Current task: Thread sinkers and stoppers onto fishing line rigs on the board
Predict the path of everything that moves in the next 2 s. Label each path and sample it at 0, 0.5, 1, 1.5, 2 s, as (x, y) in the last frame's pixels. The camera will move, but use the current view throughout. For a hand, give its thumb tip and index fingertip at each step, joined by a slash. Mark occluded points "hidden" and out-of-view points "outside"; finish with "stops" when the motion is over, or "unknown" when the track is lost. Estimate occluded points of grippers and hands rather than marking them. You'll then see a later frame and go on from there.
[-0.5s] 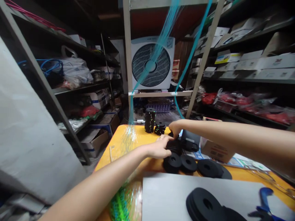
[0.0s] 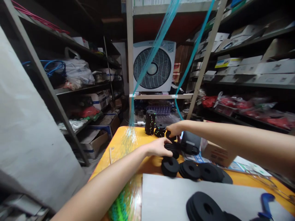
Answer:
black foam spool: (171, 150) (170, 151) (172, 155) (173, 160) (171, 161)
small stack of black foam spools: (171, 136) (172, 140) (170, 136) (176, 151) (173, 151)
stack of black foam spools: (170, 166) (170, 166) (170, 166) (172, 170) (171, 173)
left hand: (174, 151)/(174, 146) (171, 144)/(172, 149) (176, 159)/(173, 150) (174, 172)/(174, 165) (173, 163)/(174, 157)
right hand: (167, 138)/(167, 137) (164, 143)/(164, 142) (164, 137)/(164, 136) (168, 144)/(166, 149) (167, 146)/(165, 154)

